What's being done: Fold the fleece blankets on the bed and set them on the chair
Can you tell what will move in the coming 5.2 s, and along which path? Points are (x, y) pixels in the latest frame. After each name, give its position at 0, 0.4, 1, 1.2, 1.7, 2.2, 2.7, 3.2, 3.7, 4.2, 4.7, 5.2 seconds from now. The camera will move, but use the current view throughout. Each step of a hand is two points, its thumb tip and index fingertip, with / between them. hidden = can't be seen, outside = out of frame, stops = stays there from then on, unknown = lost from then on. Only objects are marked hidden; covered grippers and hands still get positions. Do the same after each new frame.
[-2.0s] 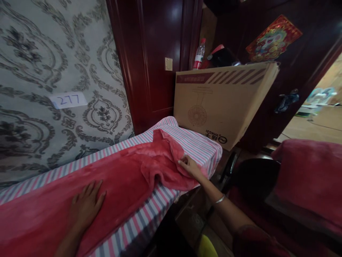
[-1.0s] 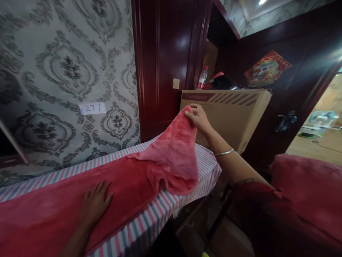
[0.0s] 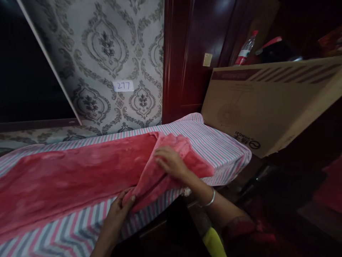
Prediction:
left hand: (136, 194)/(137, 188) (134, 196)/(133, 190) (134, 196)/(136, 189) (133, 196)/(135, 190) (131, 195)/(131, 190) (133, 192)/(133, 188) (132, 191)/(132, 188) (132, 191)/(131, 188) (132, 187)/(132, 185) (131, 187)/(133, 187) (130, 190)/(133, 187) (129, 190)/(131, 186)
right hand: (157, 159)/(152, 160) (191, 155)/(187, 153) (165, 137)/(164, 135) (171, 134)/(169, 135) (184, 145)/(180, 145) (173, 130)/(175, 133) (182, 143)/(181, 143) (175, 129)/(173, 127) (175, 147)/(178, 149) (163, 123)/(164, 125) (159, 138)/(160, 138) (171, 133)/(169, 131)

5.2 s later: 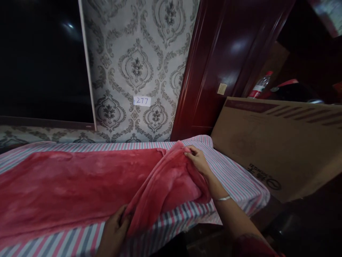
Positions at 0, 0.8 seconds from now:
right hand: (184, 154)/(182, 151) (199, 176)/(196, 175)

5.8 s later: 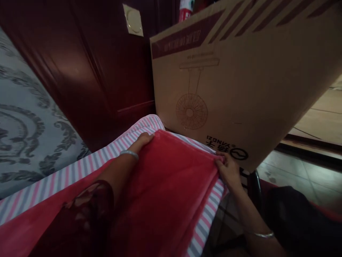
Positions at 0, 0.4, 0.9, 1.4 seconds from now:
red fleece blanket: (142, 211) (156, 191) (153, 198) (107, 212)

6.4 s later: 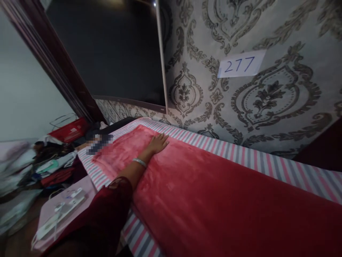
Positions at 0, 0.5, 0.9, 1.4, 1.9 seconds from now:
left hand: (168, 142)/(168, 136) (154, 144)/(157, 140) (116, 170)/(122, 168) (117, 168)/(126, 167) (107, 160)/(115, 157)

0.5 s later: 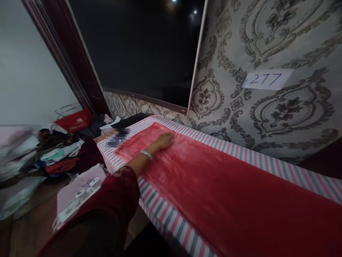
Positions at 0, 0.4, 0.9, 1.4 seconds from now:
left hand: (173, 141)/(173, 137) (141, 162)/(145, 161) (139, 161)/(146, 160) (131, 153)/(137, 151)

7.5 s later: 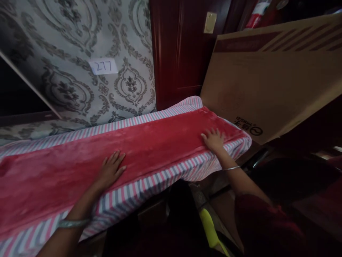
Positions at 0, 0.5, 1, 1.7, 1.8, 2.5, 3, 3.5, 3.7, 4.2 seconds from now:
red fleece blanket: (123, 153) (123, 153) (123, 153) (123, 153) (123, 153) (111, 171) (118, 166) (120, 165) (121, 165) (107, 173)
left hand: (125, 165)/(125, 155) (139, 174)/(139, 161) (139, 176)/(140, 163) (99, 187)/(96, 175) (95, 189)/(92, 178) outside outside unknown
right hand: (202, 135)/(205, 131) (189, 146)/(191, 139) (146, 164)/(146, 153) (152, 165)/(150, 155) (152, 166)/(151, 156) (155, 169)/(150, 160) (154, 169)/(150, 159) (153, 168)/(150, 158) (146, 178)/(144, 170) (142, 179)/(141, 177)

